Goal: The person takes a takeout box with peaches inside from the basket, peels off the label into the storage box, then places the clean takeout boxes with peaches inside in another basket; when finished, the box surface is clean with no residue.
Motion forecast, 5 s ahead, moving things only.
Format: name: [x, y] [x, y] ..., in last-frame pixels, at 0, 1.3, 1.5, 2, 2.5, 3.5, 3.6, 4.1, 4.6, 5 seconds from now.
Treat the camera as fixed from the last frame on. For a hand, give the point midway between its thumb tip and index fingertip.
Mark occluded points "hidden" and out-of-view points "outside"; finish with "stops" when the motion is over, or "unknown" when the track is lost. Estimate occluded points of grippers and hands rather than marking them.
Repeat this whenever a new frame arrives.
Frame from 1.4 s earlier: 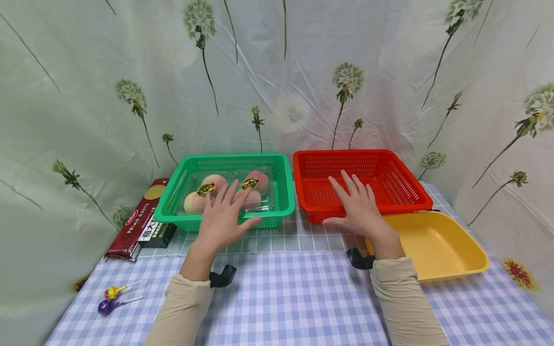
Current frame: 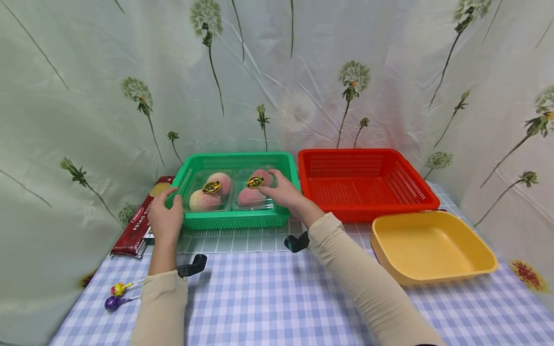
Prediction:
clear plastic box of peaches: [255, 189] [255, 186] [254, 186] [255, 187] [257, 179] [285, 216] [289, 224] [296, 247] [298, 252] [301, 249]
black and gold label: [255, 182] [250, 179] [250, 178] [249, 182] [251, 167] [290, 207] [293, 215] [296, 241] [297, 245] [302, 240]
left hand: [171, 191] [170, 193] [170, 193] [169, 194] [169, 193] [168, 196] [166, 196] [168, 187] [222, 183] [262, 221]
right hand: [261, 179] [257, 175] [256, 175] [258, 174] [268, 159] [301, 193] [303, 198] [303, 219] [305, 224] [307, 221]

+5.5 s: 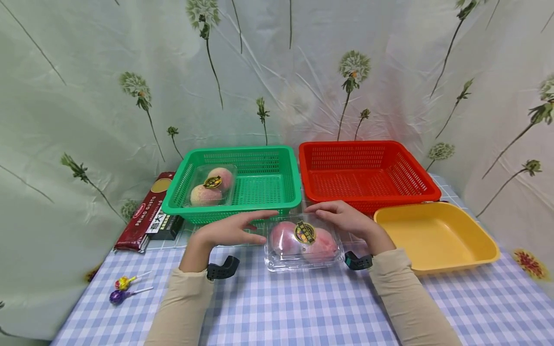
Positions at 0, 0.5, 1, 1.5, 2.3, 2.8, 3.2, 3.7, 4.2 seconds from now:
black and gold label: [305, 233] [308, 233] [307, 231] [308, 232] [343, 221] [377, 217] [392, 227] [387, 230] [387, 230]
left hand: [270, 229] [279, 237] [282, 236] [281, 237] [281, 237] [281, 236] [281, 236] [281, 235] [282, 229]
right hand: [309, 215] [312, 220] [303, 226] [303, 226] [336, 215] [372, 214] [388, 224] [388, 223] [390, 199]

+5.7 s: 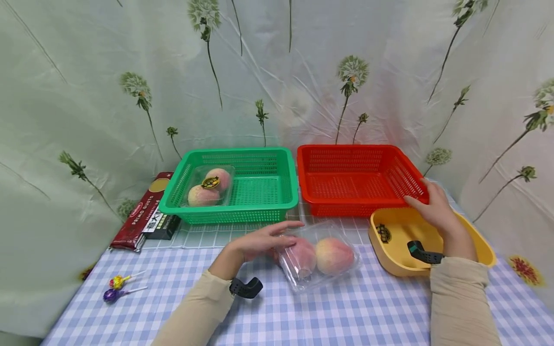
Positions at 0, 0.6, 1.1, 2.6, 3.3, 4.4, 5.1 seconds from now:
clear plastic box of peaches: [318, 256] [325, 252] [342, 205] [356, 183] [373, 184] stops
left hand: [297, 235] [302, 228] [313, 189] [345, 175] [358, 188] [288, 189] [206, 180]

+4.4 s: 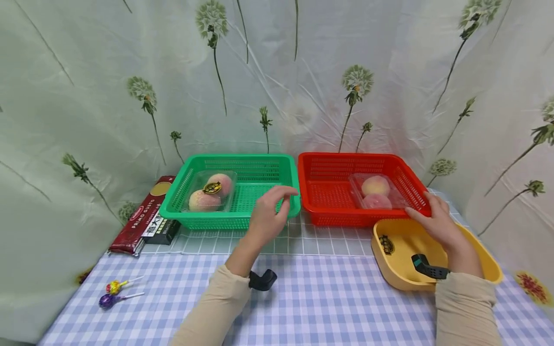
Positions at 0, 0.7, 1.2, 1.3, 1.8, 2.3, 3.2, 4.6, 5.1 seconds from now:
clear plastic box of peaches: [210, 192] [210, 192] [210, 192] [210, 192] [210, 192] [210, 192] [210, 191] [234, 172] [260, 196]
black and gold label: [212, 187] [212, 187] [212, 187] [212, 187] [212, 187] [212, 187] [212, 187] [236, 162] [265, 188]
left hand: [291, 196] [209, 185] [172, 188] [171, 189] [167, 191] stops
right hand: [417, 199] [417, 200] [414, 193] [407, 188] [322, 186] [253, 187] [225, 192] [252, 170] [285, 191]

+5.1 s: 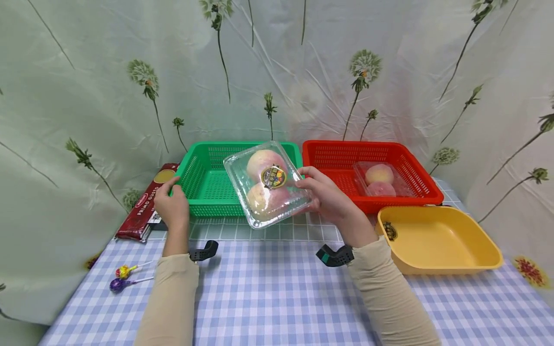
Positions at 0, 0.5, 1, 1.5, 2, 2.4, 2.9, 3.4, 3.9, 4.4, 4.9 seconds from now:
clear plastic box of peaches: [268, 185] [291, 218] [300, 241] [305, 243] stops
black and gold label: [273, 177] [298, 210] [306, 233] [309, 235] [309, 227] [310, 226] [309, 226] [309, 228] [313, 226] [338, 218] [383, 211]
left hand: [171, 182] [194, 166] [253, 177] [285, 209] [289, 226] stops
right hand: [293, 179] [313, 202] [313, 214] [314, 216] [314, 212] [318, 220] [305, 226] [305, 225] [307, 220] [335, 211] [382, 207]

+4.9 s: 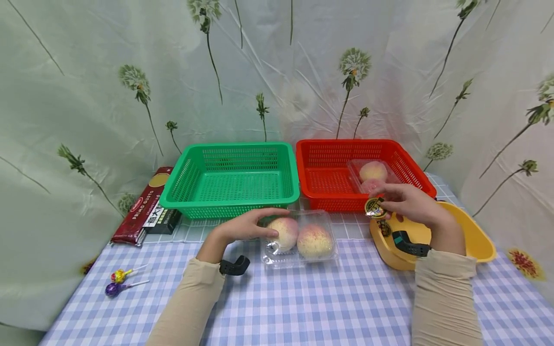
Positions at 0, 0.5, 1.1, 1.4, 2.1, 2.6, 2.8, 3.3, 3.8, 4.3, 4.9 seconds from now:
clear plastic box of peaches: [299, 239] [299, 239] [299, 239] [299, 239] [307, 246] [307, 254] [311, 251] [324, 205] [335, 165] [340, 169] [336, 177]
black and gold label: [375, 208] [396, 220] [403, 228] stops
left hand: [283, 227] [281, 225] [279, 226] [275, 224] [282, 222] [292, 230] [293, 227] [297, 191] [317, 156] [330, 158] [331, 172]
right hand: [374, 204] [397, 216] [407, 219] [403, 217] [412, 180] [415, 181] stops

